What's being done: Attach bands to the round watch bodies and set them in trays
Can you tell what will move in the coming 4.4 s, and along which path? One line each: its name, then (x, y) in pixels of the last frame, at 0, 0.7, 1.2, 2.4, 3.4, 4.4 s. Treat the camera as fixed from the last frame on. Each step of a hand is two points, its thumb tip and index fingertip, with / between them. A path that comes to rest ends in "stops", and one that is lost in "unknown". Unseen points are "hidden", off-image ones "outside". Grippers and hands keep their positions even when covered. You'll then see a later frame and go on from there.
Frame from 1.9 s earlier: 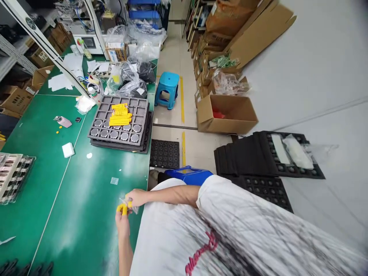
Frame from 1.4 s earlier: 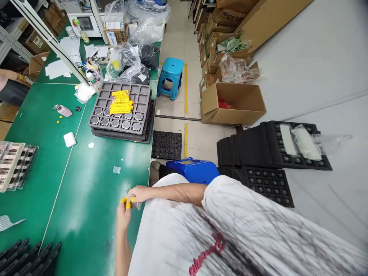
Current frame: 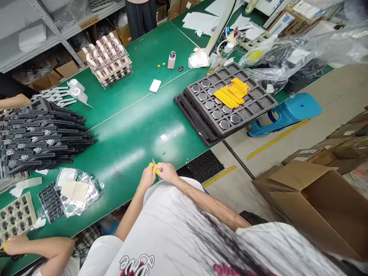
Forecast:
small clear plastic parts bag: (156, 167) (157, 171) (157, 175) (164, 176) (158, 172) (153, 175)
left hand: (157, 169)/(155, 171) (155, 167)/(155, 171) (152, 169)/(154, 174) (162, 174)/(159, 174) (159, 178)/(159, 171) (155, 176)/(154, 172)
right hand: (158, 171)/(160, 172) (155, 170)/(157, 172) (150, 171)/(154, 175) (160, 171)/(165, 172) (161, 178)/(155, 173) (155, 179)/(154, 174)

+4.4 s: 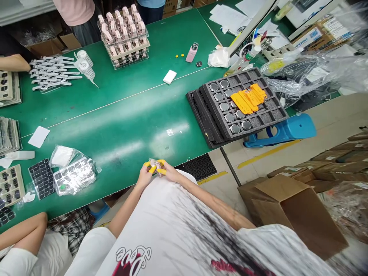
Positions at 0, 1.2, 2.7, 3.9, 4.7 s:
left hand: (156, 167)/(155, 163) (153, 168)/(152, 170) (156, 168)/(154, 171) (154, 170)/(152, 171) (154, 171)/(152, 174)

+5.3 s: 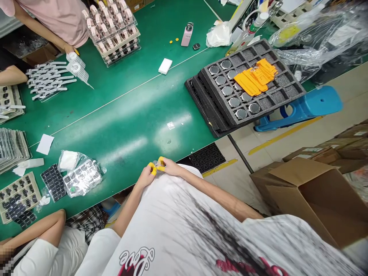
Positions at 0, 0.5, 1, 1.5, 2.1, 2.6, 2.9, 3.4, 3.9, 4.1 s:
left hand: (156, 171)/(155, 172) (156, 174)/(154, 175) (159, 177)/(157, 178) (158, 175)/(156, 178) (154, 165)/(152, 167) (151, 170)/(151, 165) unknown
right hand: (159, 169)/(160, 166) (159, 172)/(159, 169) (164, 173)/(165, 172) (161, 172)/(161, 170) (157, 171)/(155, 166) (167, 135)/(165, 131) (166, 130)/(166, 128) (156, 168)/(155, 170) (155, 170)/(155, 172) (156, 169)/(155, 168)

